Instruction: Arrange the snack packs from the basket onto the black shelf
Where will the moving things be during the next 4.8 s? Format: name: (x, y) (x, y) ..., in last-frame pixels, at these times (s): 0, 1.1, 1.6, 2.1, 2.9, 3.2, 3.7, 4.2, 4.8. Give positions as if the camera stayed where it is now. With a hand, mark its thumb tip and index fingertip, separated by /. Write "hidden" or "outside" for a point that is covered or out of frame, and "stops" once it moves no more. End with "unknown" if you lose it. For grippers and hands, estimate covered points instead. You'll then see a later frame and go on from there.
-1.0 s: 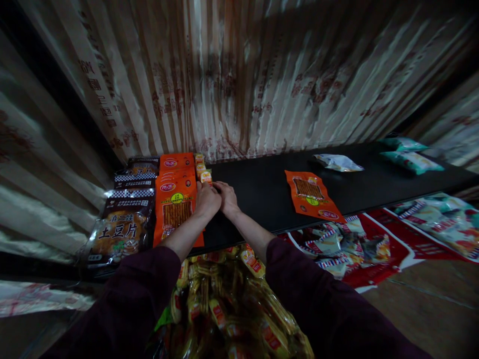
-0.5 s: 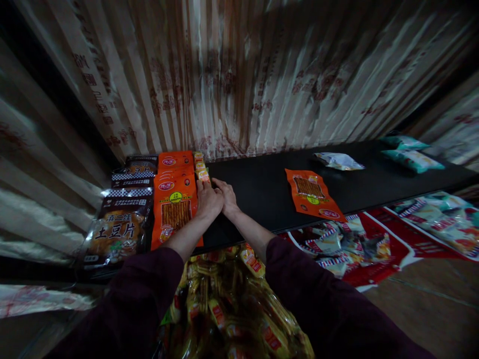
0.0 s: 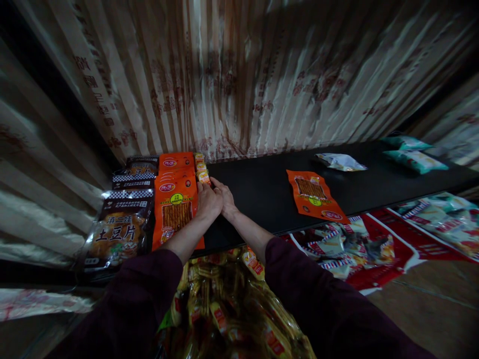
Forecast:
small yellow snack pack: (201, 169) hidden (214, 171) (209, 172) (210, 170) (210, 169) (203, 159) (202, 166) (201, 169)
left hand: (214, 190)/(211, 185) (215, 183)/(210, 181) (208, 179)/(211, 170) (192, 170)/(195, 169) (210, 183)/(204, 178) (204, 178)/(203, 180) (198, 167)/(199, 169) (198, 168)/(197, 170) (202, 167)/(200, 167)

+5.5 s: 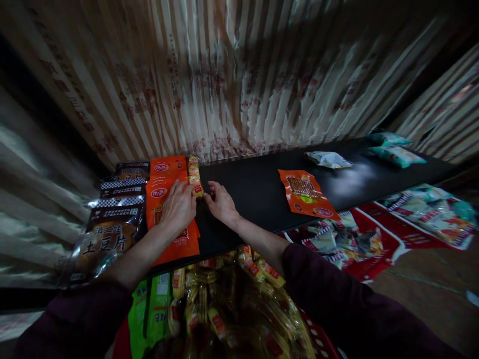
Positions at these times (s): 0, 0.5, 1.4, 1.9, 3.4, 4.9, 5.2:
small yellow snack pack: hidden hidden hidden hidden hidden (220, 315) (225, 332)
left hand: (192, 196)/(195, 189) (194, 203)/(197, 190) (201, 271)/(213, 259) outside/(217, 336) outside/(229, 350) (215, 327)/(216, 311) (222, 336)/(218, 313)
right hand: (206, 195)/(208, 183) (205, 199)/(204, 187) (217, 236)/(208, 228) (226, 324)/(215, 319) (233, 311)/(235, 323) (225, 307)/(218, 285) (225, 308)/(221, 302)

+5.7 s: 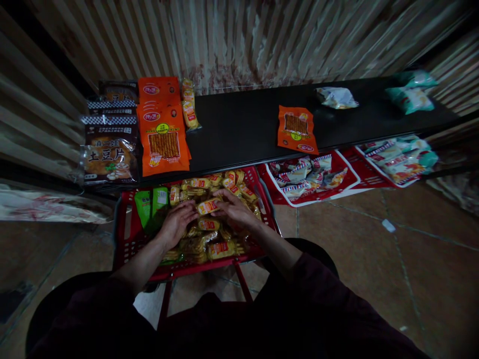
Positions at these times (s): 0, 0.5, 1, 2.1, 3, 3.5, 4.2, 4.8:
small yellow snack pack: (209, 206) (207, 210) (202, 214) (200, 210) (194, 205) stops
left hand: (193, 207)/(195, 203) (194, 208)/(194, 199) (196, 208)/(194, 202) (200, 215)/(194, 206) (195, 208)/(192, 205) (191, 206)/(188, 206) (193, 207)/(189, 205) (194, 211)/(190, 206)
right hand: (213, 202)/(214, 196) (214, 208)/(217, 206) (209, 211)/(213, 211) (205, 214)/(207, 207) (202, 217)/(200, 216) (204, 215)/(203, 208) (207, 217)/(199, 211) (203, 222)/(203, 206)

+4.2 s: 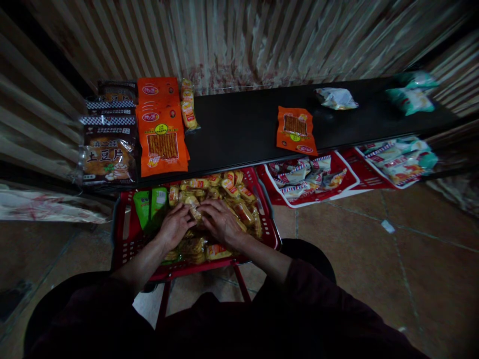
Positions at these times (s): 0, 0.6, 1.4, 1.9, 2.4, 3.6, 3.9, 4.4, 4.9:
small yellow snack pack: (193, 207) (195, 207) (201, 206) (206, 202) (201, 132) (192, 120) (191, 121) (191, 127) (191, 127)
left hand: (191, 208)/(187, 206) (192, 212)/(188, 207) (202, 215)/(200, 209) (205, 213)/(197, 195) (201, 143)/(194, 129) (202, 140)/(206, 135) (201, 142)/(206, 136) (195, 168)/(205, 163) (199, 239)/(199, 223)
right hand: (205, 218)/(197, 212) (201, 223)/(201, 207) (203, 217)/(201, 206) (211, 203)/(207, 195) (204, 138)/(203, 138) (199, 129)/(198, 127) (199, 130)/(198, 128) (208, 149)/(205, 145) (210, 227)/(203, 222)

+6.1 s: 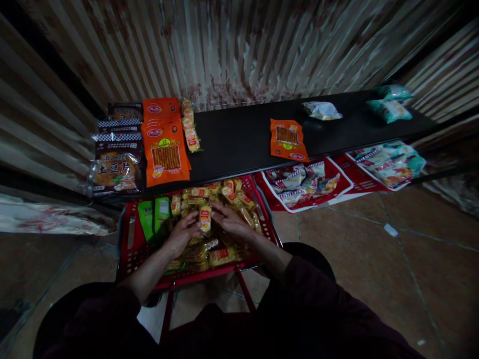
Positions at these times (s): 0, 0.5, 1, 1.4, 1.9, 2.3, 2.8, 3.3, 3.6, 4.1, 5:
left hand: (204, 223)/(202, 213) (202, 222)/(197, 203) (203, 225)/(204, 212) (192, 215)/(193, 210) (189, 214)/(191, 207) (192, 217)/(193, 210) (194, 217)/(196, 209) (201, 222)/(200, 210) (200, 220)/(198, 210) stops
right hand: (211, 213)/(206, 203) (209, 220)/(206, 200) (212, 215)/(209, 205) (214, 215)/(216, 202) (208, 218)/(204, 215) (216, 211)/(212, 207) (212, 211)/(207, 205) (209, 216)/(206, 205) (204, 224)/(205, 203) (199, 235)/(196, 213) (203, 225)/(199, 213)

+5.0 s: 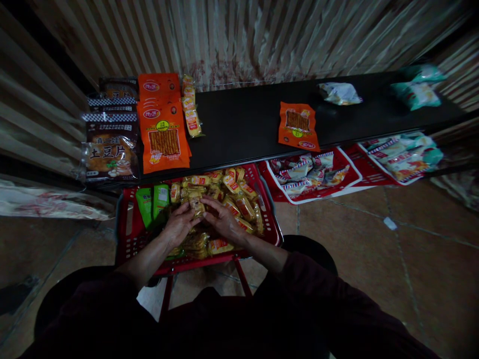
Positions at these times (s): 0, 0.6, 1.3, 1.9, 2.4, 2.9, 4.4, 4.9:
small yellow snack pack: (197, 206) (196, 203) (198, 204) (201, 203) (208, 194) (200, 136) (197, 128) (198, 140)
left hand: (198, 210)/(196, 203) (199, 210)/(196, 202) (195, 211)/(192, 201) (201, 215)/(199, 201) (203, 206)/(207, 191) (198, 149)/(201, 134) (196, 151)/(203, 136) (193, 162)/(202, 153)
right hand: (203, 215)/(199, 202) (205, 215)/(198, 201) (203, 216)/(199, 200) (203, 212)/(199, 208) (213, 202)/(212, 184) (205, 144)/(206, 131) (202, 149)/(201, 133) (209, 163)/(206, 147)

